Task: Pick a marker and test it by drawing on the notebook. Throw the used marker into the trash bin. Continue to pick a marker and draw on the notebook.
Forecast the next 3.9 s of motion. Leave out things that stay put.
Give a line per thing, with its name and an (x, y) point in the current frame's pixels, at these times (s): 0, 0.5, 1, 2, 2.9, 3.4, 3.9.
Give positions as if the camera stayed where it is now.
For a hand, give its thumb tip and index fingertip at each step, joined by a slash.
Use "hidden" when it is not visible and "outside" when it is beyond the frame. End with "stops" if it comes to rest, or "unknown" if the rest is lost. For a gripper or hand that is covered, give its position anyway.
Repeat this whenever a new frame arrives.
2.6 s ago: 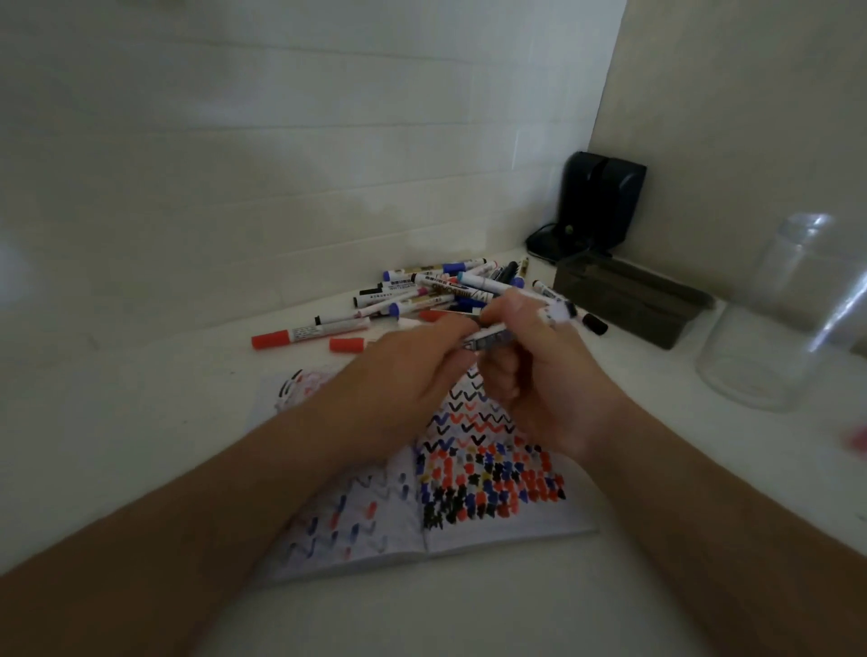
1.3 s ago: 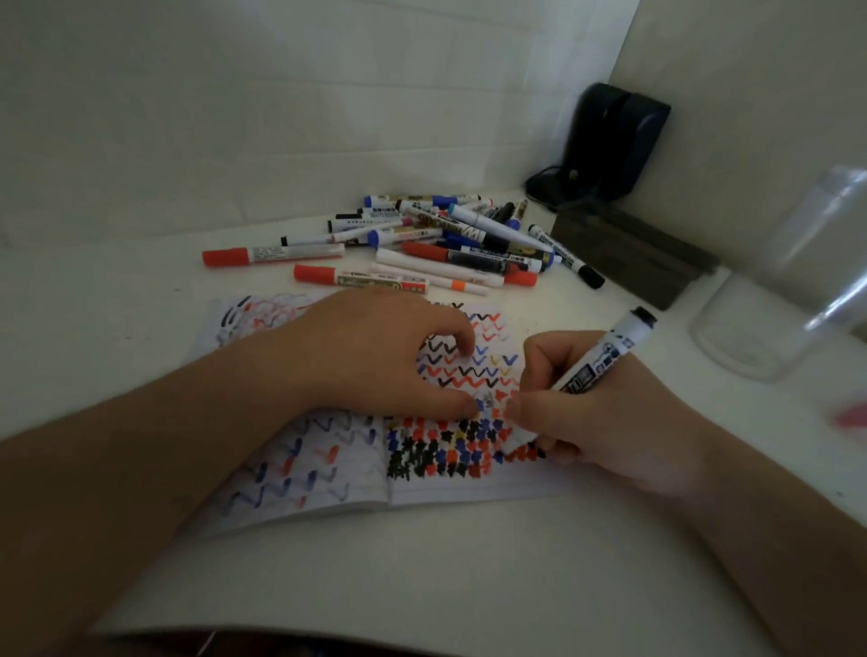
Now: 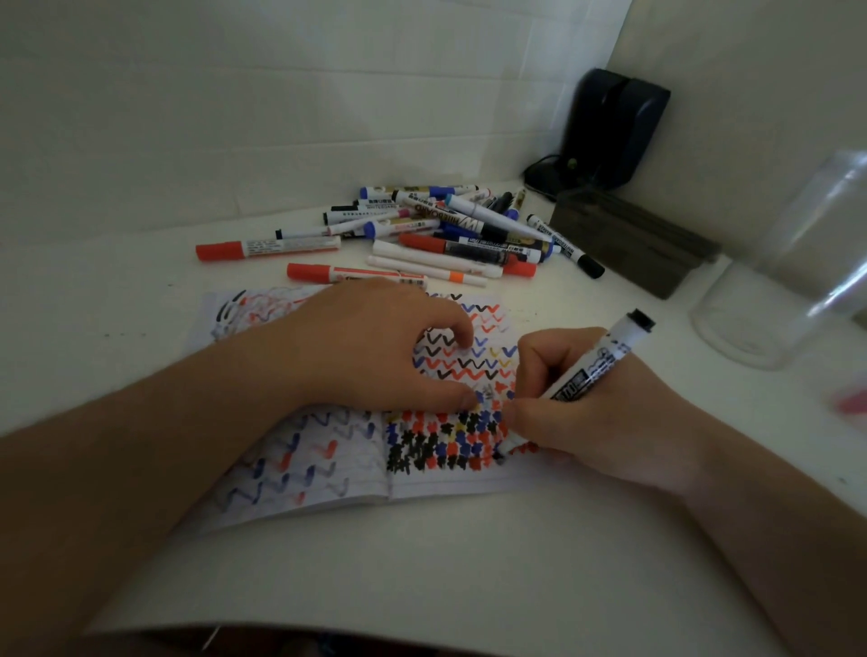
white marker with black cap: (577, 381) (616, 319) (605, 301) outside outside hidden hidden
left hand: (493, 398)/(479, 340) (439, 314)/(452, 290) (460, 316)/(490, 311) (827, 323)/(817, 337) outside outside (535, 264)/(562, 261)
right hand: (504, 410)/(551, 412) (550, 338)/(571, 332) (632, 299)/(577, 296) outside outside outside (824, 414)/(854, 400)

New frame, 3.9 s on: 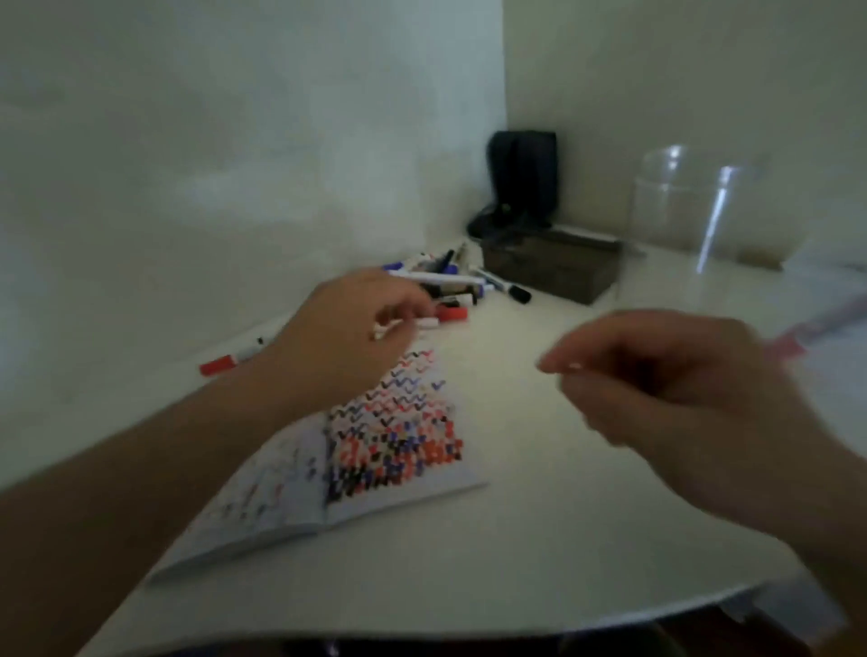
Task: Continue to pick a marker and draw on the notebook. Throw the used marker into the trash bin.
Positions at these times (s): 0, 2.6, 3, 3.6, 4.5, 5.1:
white marker with red cap: hidden hidden hidden (448, 364) (411, 347) outside
left hand: (407, 317)/(428, 309) (408, 449)/(417, 394) (410, 445)/(420, 391) (368, 379)/(394, 340) (371, 356)/(390, 343) (799, 518)/(776, 573)

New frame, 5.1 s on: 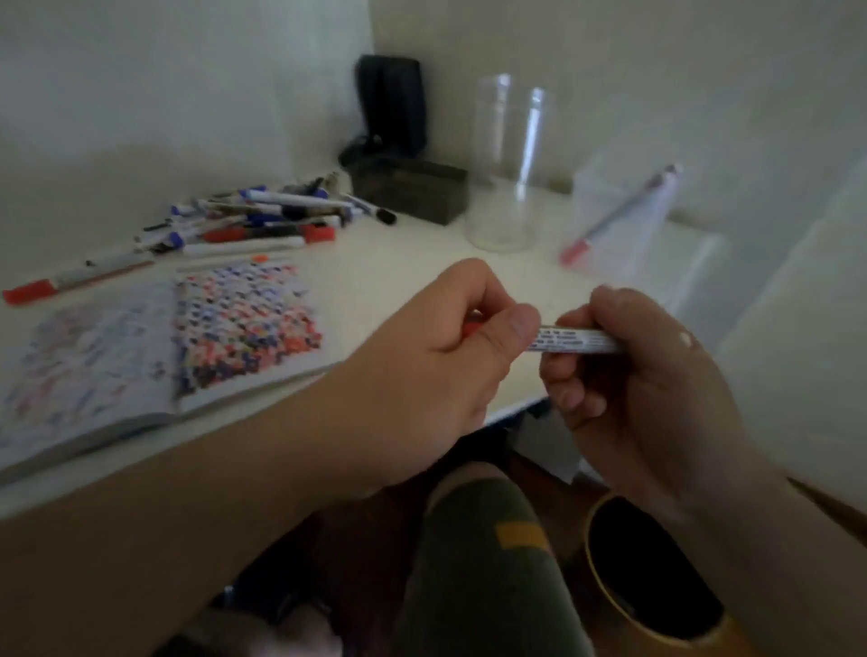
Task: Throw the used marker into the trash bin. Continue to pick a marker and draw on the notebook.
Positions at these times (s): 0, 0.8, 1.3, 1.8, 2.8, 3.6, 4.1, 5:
white marker with red cap: (572, 340) (676, 585) hidden hidden hidden hidden hidden hidden
white marker with red cap: (79, 278) (79, 278) (79, 278) (77, 276) (225, 229) (293, 190) (327, 278) (329, 282)
left hand: (529, 306)/(513, 343) (684, 555)/(697, 544) (388, 204)/(415, 164) (98, 268)/(82, 272) (212, 234)/(244, 219) (237, 274)/(233, 255) (281, 338)/(289, 330) (275, 342)/(290, 319)
right hand: (591, 299)/(564, 340) (720, 624)/(708, 619) (567, 262)/(575, 242) (213, 255)/(193, 243) (190, 172)/(151, 215) (269, 151)/(255, 184) (281, 325)/(300, 316) (280, 325)/(310, 320)

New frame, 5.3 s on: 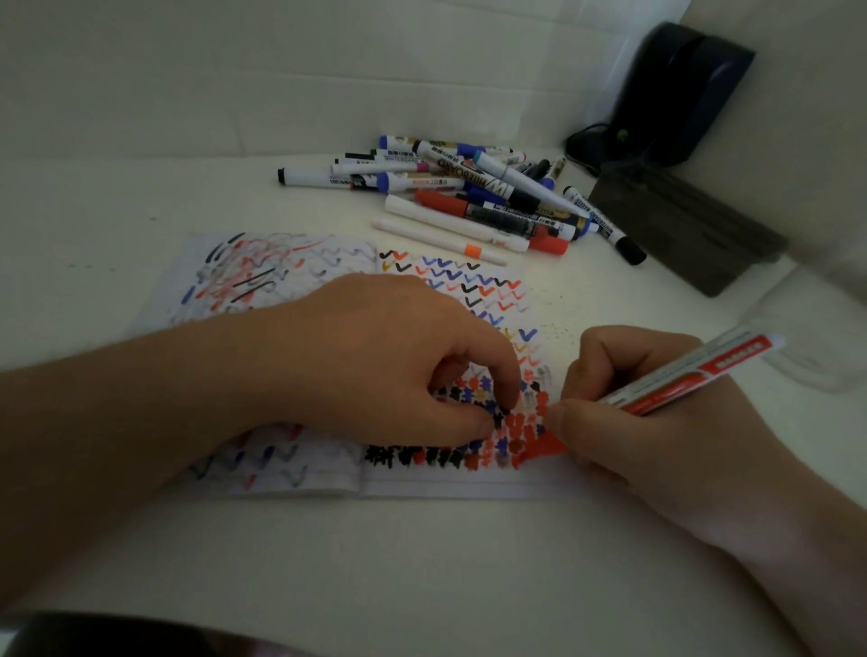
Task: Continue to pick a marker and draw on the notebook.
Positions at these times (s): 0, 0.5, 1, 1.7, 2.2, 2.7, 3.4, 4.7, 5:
white marker with red cap: (658, 389) (646, 322) (604, 318) (581, 320) (616, 330) outside outside hidden hidden
thin white pen with orange band: (440, 244) (440, 244) (440, 244) (440, 244) (440, 244) (440, 244) (440, 244) (563, 304) (565, 300)
left hand: (507, 425)/(529, 388) (481, 360)/(500, 310) (483, 352)/(500, 318) (479, 309)/(509, 305) (506, 317)/(550, 305) (537, 450)/(556, 410) (467, 322)/(471, 319) (527, 302)/(504, 326) (526, 304)/(511, 298)
right hand: (543, 419)/(588, 430) (679, 313)/(609, 317) (666, 322)/(606, 303) (593, 315)/(566, 322) (625, 314)/(596, 326) outside (523, 248)/(515, 231) (508, 282)/(503, 253) (522, 280)/(524, 264)

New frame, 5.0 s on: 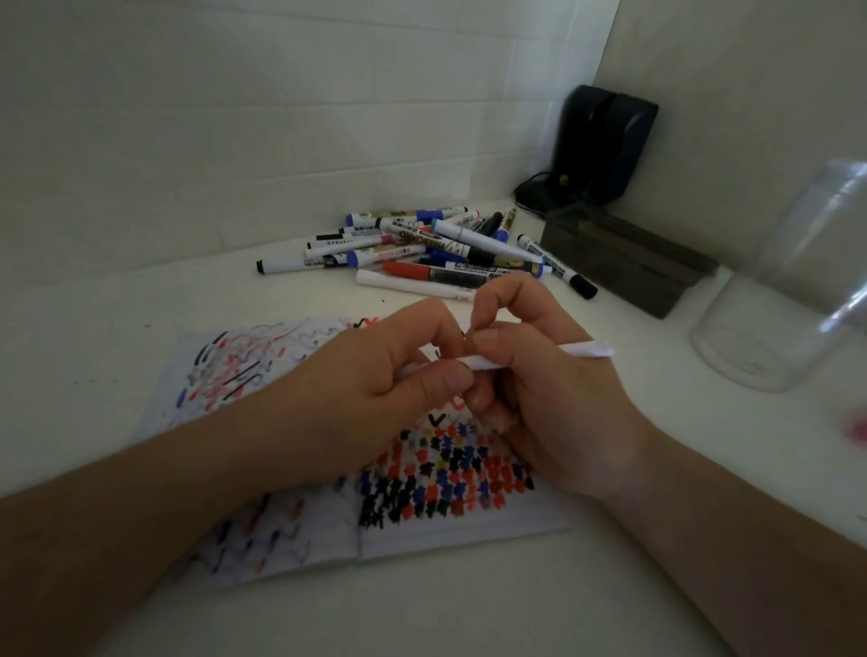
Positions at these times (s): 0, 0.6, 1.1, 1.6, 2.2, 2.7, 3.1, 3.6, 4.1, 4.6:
thin white pen with orange band: (512, 359) (614, 449) (608, 450) (613, 451) (621, 440) (609, 457) (606, 462) (612, 457) (634, 433) (583, 403)
left hand: (476, 371)/(468, 362) (461, 436)/(490, 434) (475, 443)/(524, 443) (477, 442)/(521, 441) (474, 443)/(515, 448) (474, 446)/(516, 447) (472, 445)/(514, 450) (474, 444)/(516, 448) (461, 384)/(508, 390) (470, 403)/(477, 396)
right hand: (476, 344)/(473, 333) (526, 464)/(564, 474) (521, 468)/(563, 477) (527, 462)/(581, 477) (543, 456)/(596, 463) (527, 468)/(581, 482) (526, 466)/(577, 485) (532, 464)/(581, 483) (550, 439)/(602, 439) (634, 400)/(574, 392)

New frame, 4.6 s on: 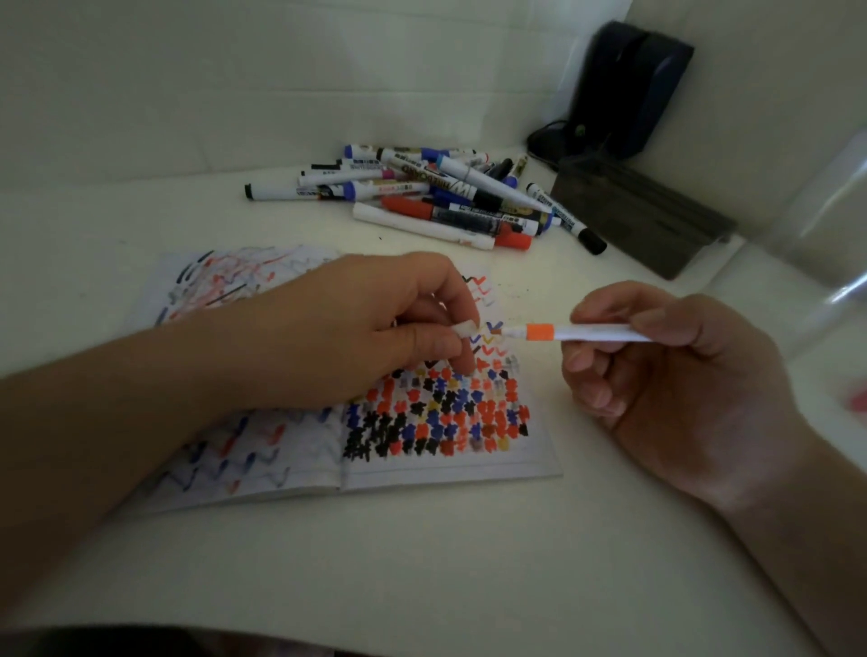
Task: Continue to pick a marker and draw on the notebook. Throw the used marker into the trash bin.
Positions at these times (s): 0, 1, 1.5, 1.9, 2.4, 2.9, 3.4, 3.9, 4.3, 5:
thin white pen with orange band: (599, 332) (561, 335) (538, 342) (535, 345) (593, 362) outside outside outside outside hidden
left hand: (468, 340)/(476, 334) (466, 337)/(478, 334) (466, 334)/(507, 329) (458, 339)/(486, 339) (579, 390)/(568, 404) outside outside outside (837, 420)/(700, 385) (362, 222)/(371, 182)
right hand: (648, 340)/(582, 332) (570, 341)/(557, 332) (572, 344)/(537, 339) (561, 347)/(532, 340) (650, 375)/(639, 377) unknown

